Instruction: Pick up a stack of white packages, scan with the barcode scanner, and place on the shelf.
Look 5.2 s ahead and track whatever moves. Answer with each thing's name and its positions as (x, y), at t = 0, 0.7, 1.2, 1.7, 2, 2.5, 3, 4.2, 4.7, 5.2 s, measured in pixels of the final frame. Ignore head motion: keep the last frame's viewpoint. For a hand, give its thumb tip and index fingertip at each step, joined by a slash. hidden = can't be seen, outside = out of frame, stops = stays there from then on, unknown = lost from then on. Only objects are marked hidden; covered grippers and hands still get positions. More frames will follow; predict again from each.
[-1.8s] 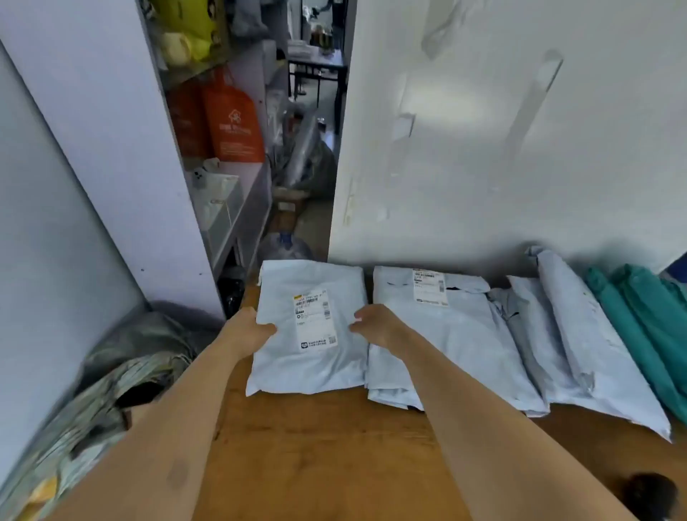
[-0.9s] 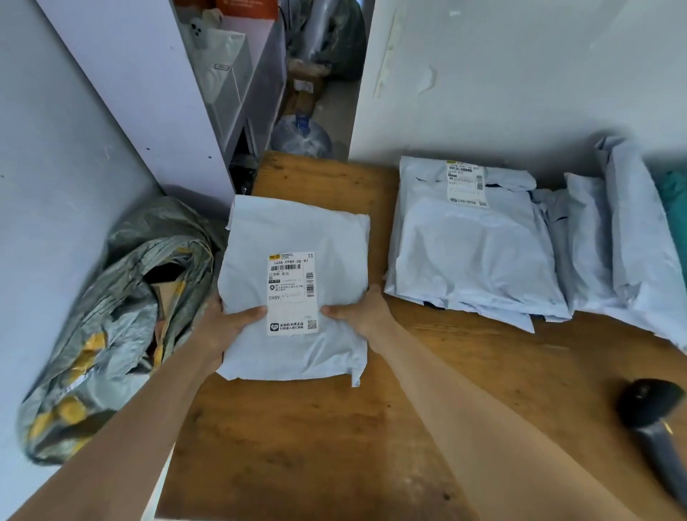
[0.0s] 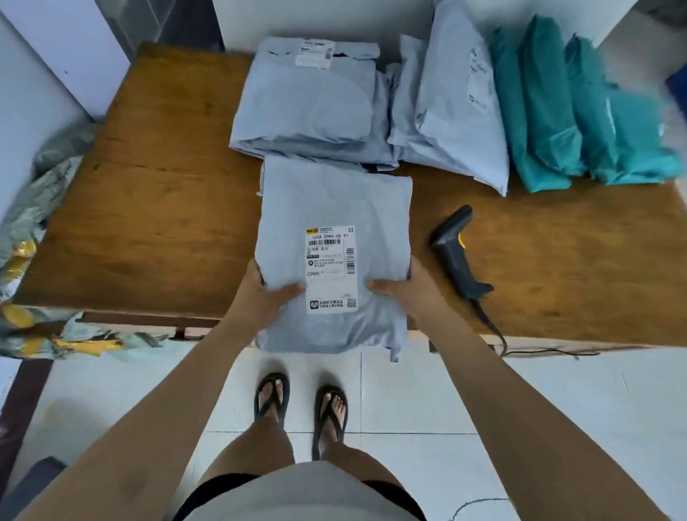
white labeled package stack: (334, 258) (341, 266) (343, 263) (344, 265) (343, 266) (348, 271) (343, 273) outside outside outside
black barcode scanner: (455, 256) (449, 248) (370, 284) (377, 284) (385, 277) (442, 242) (451, 263) stops
left hand: (305, 286)/(281, 259) (300, 283)/(283, 281) (300, 286)/(282, 284) (300, 287)/(282, 283) (300, 286)/(283, 282) (299, 284)/(283, 270) (299, 259)/(295, 236) outside unknown
right hand: (364, 282)/(384, 256) (432, 259)/(439, 252) (355, 313)/(363, 302) (359, 312)/(366, 301) (362, 300)/(375, 281) (429, 254)/(455, 238) (372, 252)/(383, 257) unknown

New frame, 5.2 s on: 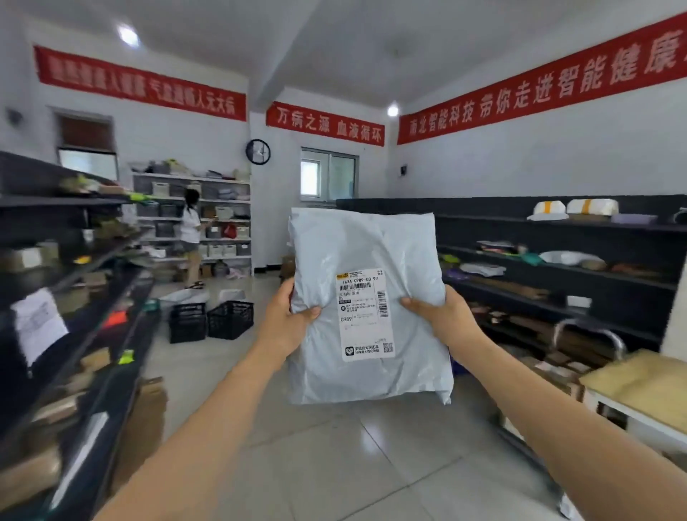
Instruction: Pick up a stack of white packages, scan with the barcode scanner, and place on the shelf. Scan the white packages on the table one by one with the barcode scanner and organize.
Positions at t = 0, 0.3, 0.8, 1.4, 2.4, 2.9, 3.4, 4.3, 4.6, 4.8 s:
white labeled package stack: (367, 307) (256, 287) (126, 277) outside outside outside outside hidden hidden hidden
left hand: (321, 309)/(313, 279) (228, 284)/(218, 262) (125, 263)/(119, 249) outside outside (57, 357)/(23, 361) outside unknown
right hand: (399, 295)/(414, 286) (289, 278)/(293, 269) (176, 252)/(178, 244) (34, 273)/(24, 272) outside (70, 336)/(41, 338) (12, 506)/outside unknown

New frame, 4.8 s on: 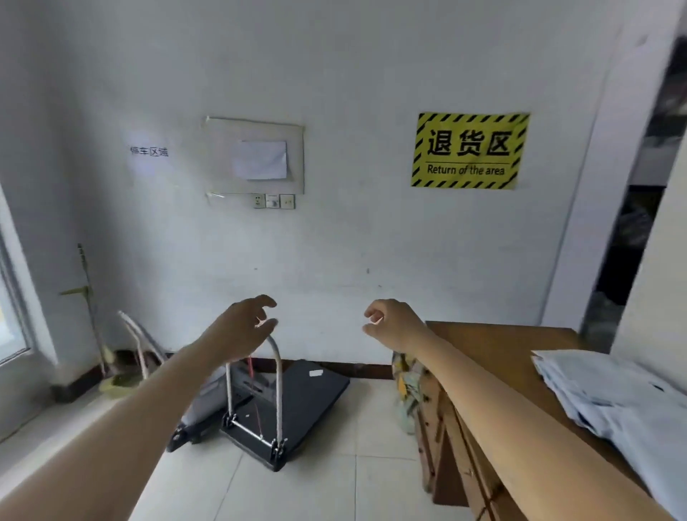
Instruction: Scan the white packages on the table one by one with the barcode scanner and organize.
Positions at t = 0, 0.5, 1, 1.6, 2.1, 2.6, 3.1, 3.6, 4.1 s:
black barcode scanner: (548, 467) (548, 467) (548, 467) (554, 459) (554, 470) (529, 366) (536, 353) (533, 362) (525, 357)
white mailer with label on its flap: (601, 378) (601, 378) (601, 378) (601, 378) (573, 369) (522, 367) (520, 376) (517, 364) (483, 334)
left hand: (276, 318)/(277, 306) (412, 272)/(414, 266) (498, 307)/(503, 307) (555, 369)/(575, 360) (524, 374)/(533, 379) (502, 366)/(507, 372) (501, 363)/(502, 365) (502, 355)/(501, 357) (467, 320)/(467, 320)
right hand: (364, 326)/(364, 317) (467, 287)/(469, 284) (553, 340)/(564, 350) (532, 430)/(590, 464) (530, 445)/(547, 460) (513, 358)/(518, 357) (521, 349)/(524, 346) (516, 355)/(521, 354) (507, 352)/(511, 349)

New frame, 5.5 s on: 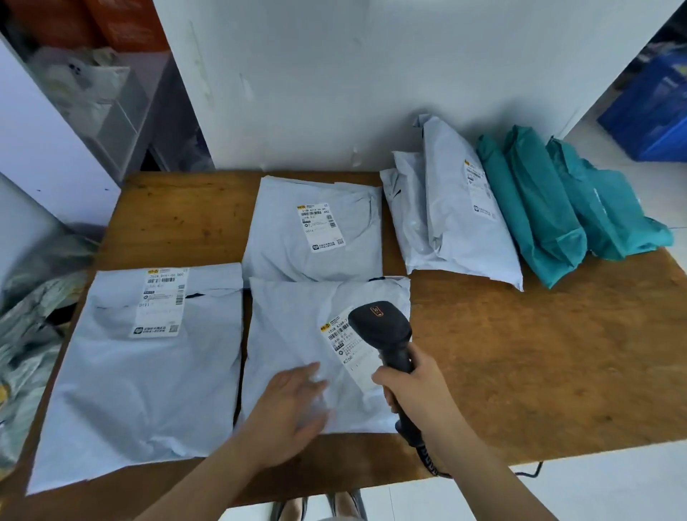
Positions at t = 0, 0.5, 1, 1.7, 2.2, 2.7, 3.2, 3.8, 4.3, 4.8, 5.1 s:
black barcode scanner: (391, 349) (380, 371) (379, 377) (380, 383) (390, 352) (359, 352) (422, 334) (402, 336) (371, 347) (366, 353) (376, 355)
white mailer with slanted label: (322, 352) (318, 363) (318, 364) (322, 361) (264, 367) (128, 377) (136, 370) stops
wrinkled white mailer: (317, 231) (317, 231) (317, 231) (317, 231) (317, 231) (317, 231) (313, 235) (317, 328) (323, 347) stops
left hand: (329, 411)/(326, 390) (266, 363)/(250, 349) (275, 360)/(260, 362) (286, 352)/(271, 345) (242, 329)/(236, 299) (146, 333)/(126, 309) (319, 295)/(324, 255) (342, 379)/(358, 373) (292, 365)/(254, 341) (291, 384)/(261, 372) (299, 353)/(289, 346)
right hand: (375, 374)/(379, 363) (365, 397)/(367, 386) (365, 406)/(368, 392) (372, 415)/(374, 399) (374, 381)/(382, 375) (345, 381)/(347, 367) (402, 356)/(409, 347) (384, 360)/(391, 349) (356, 371)/(357, 361) (352, 378)/(353, 365) (362, 382)/(364, 371)

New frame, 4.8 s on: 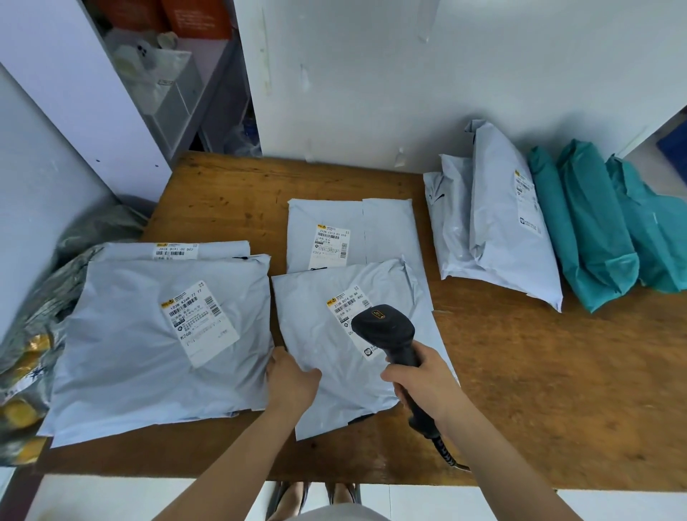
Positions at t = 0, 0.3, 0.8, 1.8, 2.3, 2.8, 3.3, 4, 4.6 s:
black barcode scanner: (397, 350) (407, 354) (395, 353) (457, 344) (400, 336) (389, 338) (397, 338) (425, 345) (595, 331)
wrinkled white mailer: (349, 338) (351, 336) (191, 328) (172, 338) stops
flat white mailer: (352, 233) (352, 233) (352, 233) (362, 274) (363, 323) (367, 327) (371, 330) (341, 331) (333, 323)
left hand: (316, 370)/(287, 355) (327, 342)/(317, 333) (145, 329)/(134, 292) (365, 348)/(367, 318) (319, 357)/(325, 339) (312, 353)/(296, 332) (332, 335)/(323, 331) (309, 343)/(288, 306) (514, 238)/(477, 241)
right hand: (380, 372)/(383, 360) (390, 378)/(393, 368) (378, 377)/(382, 369) (436, 361)/(440, 355) (383, 355)/(383, 351) (370, 358)/(372, 354) (377, 359)/(380, 355) (409, 368)/(415, 362) (562, 342)/(573, 344)

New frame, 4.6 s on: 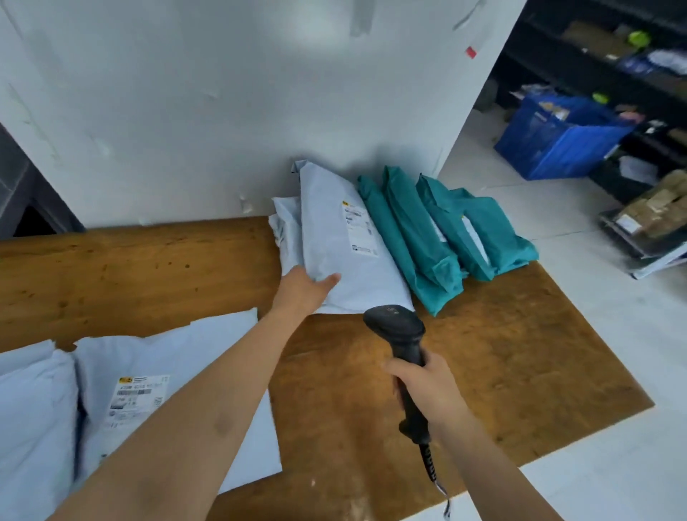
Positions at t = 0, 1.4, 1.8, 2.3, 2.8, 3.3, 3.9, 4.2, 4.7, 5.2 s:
black barcode scanner: (405, 348) (399, 401) (409, 404) (412, 406) (412, 400) (396, 390) (449, 371) (398, 397) (393, 435) (400, 420)
thick white mailer: (346, 242) (348, 380) (346, 382) (346, 381) (312, 372) (190, 397) (179, 396) stops
square white mailer: (290, 231) (290, 231) (290, 231) (290, 231) (290, 231) (290, 231) (329, 298) (342, 428) (345, 428) (327, 419)
left hand: (337, 270)/(313, 278) (315, 432)/(285, 422) (325, 420)/(300, 409) (324, 420)/(303, 409) (262, 416)/(261, 387) (241, 359)/(209, 335) (325, 353)/(313, 346) (295, 439)/(272, 471) (283, 422)/(271, 435) (291, 406)/(295, 399)
right hand: (380, 366)/(389, 366) (382, 425)/(385, 424) (394, 431)/(395, 428) (397, 434)/(398, 430) (396, 426)/(401, 428) (381, 416)/(390, 419) (427, 391)/(433, 388) (384, 422)/(387, 420) (378, 461)/(382, 464) (379, 444)/(384, 442)

